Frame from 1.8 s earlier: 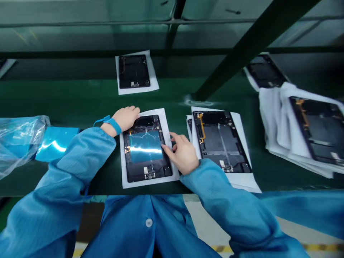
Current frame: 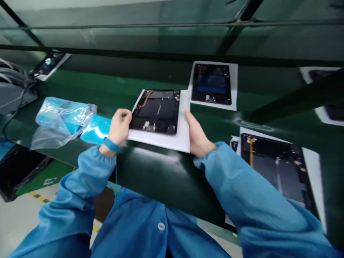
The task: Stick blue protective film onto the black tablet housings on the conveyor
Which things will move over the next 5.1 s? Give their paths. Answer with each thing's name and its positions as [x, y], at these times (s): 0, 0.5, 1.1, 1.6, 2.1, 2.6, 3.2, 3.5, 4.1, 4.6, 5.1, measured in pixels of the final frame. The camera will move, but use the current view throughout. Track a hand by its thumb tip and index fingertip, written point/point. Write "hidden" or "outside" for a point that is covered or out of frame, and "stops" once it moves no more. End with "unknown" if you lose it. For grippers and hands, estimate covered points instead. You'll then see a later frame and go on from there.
black tablet housing on white foam sheet: [157, 112] [162, 147] [163, 144] stops
blue protective film: hidden [104, 128] [126, 148] [114, 145] [103, 142] [142, 175] [160, 168] [176, 145] [175, 150] stops
left hand: [129, 116]/[130, 114] [112, 133]/[105, 132] [129, 163]/[127, 166] unknown
right hand: [183, 108]/[166, 117] [172, 151]/[173, 152] [118, 176]/[126, 153] [122, 205]/[131, 199] [97, 205]/[97, 204] [149, 187]/[140, 189] [173, 168]/[178, 173] [186, 146]/[191, 150] [184, 149]/[189, 152] stops

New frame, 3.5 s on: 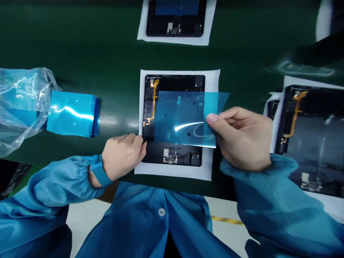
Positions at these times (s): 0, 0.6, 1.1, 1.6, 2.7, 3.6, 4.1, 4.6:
blue protective film: [187, 119] [181, 120] [180, 121] [180, 120] [179, 119] [179, 121] [172, 127] [172, 127]
left hand: [144, 142]/[136, 148] [150, 147]/[151, 140] [150, 147]/[152, 140] [150, 146]/[152, 141] [150, 146]/[151, 141] [153, 129]/[164, 124] [169, 126]/[192, 123] [151, 148]/[153, 101]
right hand: [208, 118]/[212, 123] [199, 123]/[208, 125] [200, 123]/[208, 126] [198, 123]/[207, 127] [196, 123]/[203, 125] [206, 117]/[203, 114] [208, 113]/[204, 115] [157, 131]/[158, 105]

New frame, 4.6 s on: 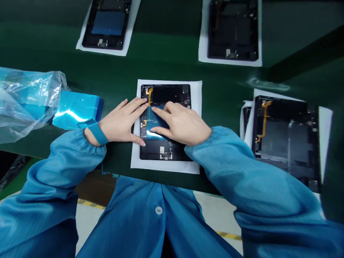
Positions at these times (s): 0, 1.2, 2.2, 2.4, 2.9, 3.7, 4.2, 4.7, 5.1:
black tablet housing on white foam sheet: [166, 122] [166, 122] [168, 129] [172, 123] [192, 91] [242, 10] stops
black tablet housing on white foam sheet: [233, 27] [233, 27] [233, 27] [233, 27] [179, 24] [150, 48] [162, 120] [170, 125] [170, 125]
blue protective film: [160, 123] [160, 123] [168, 126] [173, 123] [195, 87] [238, 15] stops
blue protective film: hidden hidden hidden hidden hidden hidden hidden [77, 112] [90, 122]
left hand: [146, 145]/[149, 104] [145, 146]/[149, 102] [154, 84]/[152, 88] [153, 74]/[150, 79] [160, 35]/[147, 38] [117, 54]/[123, 62] [108, 117]/[102, 117] [75, 113]/[73, 118] [97, 121]/[89, 127]
right hand: [152, 130]/[154, 108] [173, 126]/[179, 108] [187, 128]/[200, 108] [187, 123]/[190, 114] unknown

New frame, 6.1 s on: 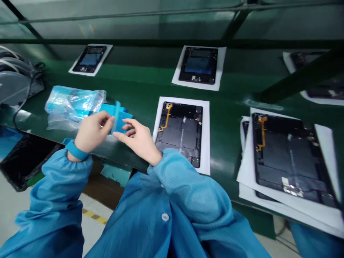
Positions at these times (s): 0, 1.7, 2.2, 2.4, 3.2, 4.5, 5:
blue protective film: [117, 118] [148, 146] [172, 151] [168, 147] [186, 133] [186, 135] [189, 138]
left hand: [114, 119]/[112, 125] [144, 164]/[140, 167] [161, 147]/[165, 139] [162, 138]/[159, 135] [160, 150]/[158, 147] stops
right hand: [117, 134]/[122, 123] [162, 175]/[153, 168] [179, 156]/[177, 163] [181, 149]/[180, 150] [197, 130]/[202, 133] [197, 132]/[203, 135] [199, 134]/[206, 135]

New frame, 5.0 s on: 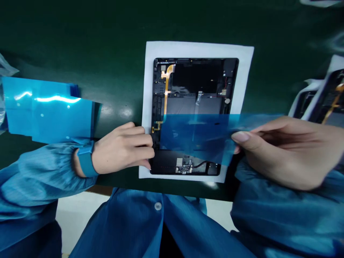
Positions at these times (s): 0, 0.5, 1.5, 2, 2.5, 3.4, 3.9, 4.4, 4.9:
blue protective film: [200, 136] [202, 131] [196, 126] [196, 127] [196, 127] [195, 124] [195, 125] [200, 127] [205, 138]
left hand: [155, 165]/[149, 155] [154, 168]/[147, 155] [156, 166]/[149, 154] [156, 167]/[148, 155] [156, 167]/[148, 155] [155, 166]/[148, 155] [155, 167]/[148, 156] [154, 156]/[157, 141] [177, 125]/[199, 118]
right hand: [223, 133]/[236, 135] [230, 127]/[242, 128] [219, 129]/[228, 127] [219, 129]/[230, 129] [218, 128]/[229, 127] [214, 129]/[222, 126] [215, 127]/[221, 126] [220, 128]/[231, 119] [247, 108]/[234, 116]

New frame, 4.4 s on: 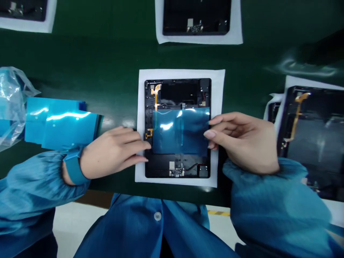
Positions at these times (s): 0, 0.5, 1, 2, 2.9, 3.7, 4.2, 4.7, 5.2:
black tablet housing on white foam sheet: [178, 128] [178, 128] [178, 128] [178, 128] [170, 128] outside outside stops
black tablet housing on white foam sheet: [196, 14] [196, 14] [196, 14] [196, 14] [196, 14] outside outside [179, 128] [180, 130]
blue protective film: [180, 131] [185, 139] [185, 139] [185, 139] [172, 129] outside outside stops
left hand: [147, 157]/[150, 145] [166, 131]/[185, 125] [156, 138]/[155, 99] [150, 161]/[149, 104] [173, 75]/[169, 67] [88, 13]/[74, 10] outside [97, 124]/[83, 117] [87, 133]/[78, 131]
right hand: [200, 132]/[209, 125] [217, 115]/[212, 122] [177, 144]/[174, 131] [172, 170]/[168, 136] [203, 125]/[205, 105] outside [188, 41]/[183, 51] [208, 116]/[190, 122] [208, 129]/[201, 116]

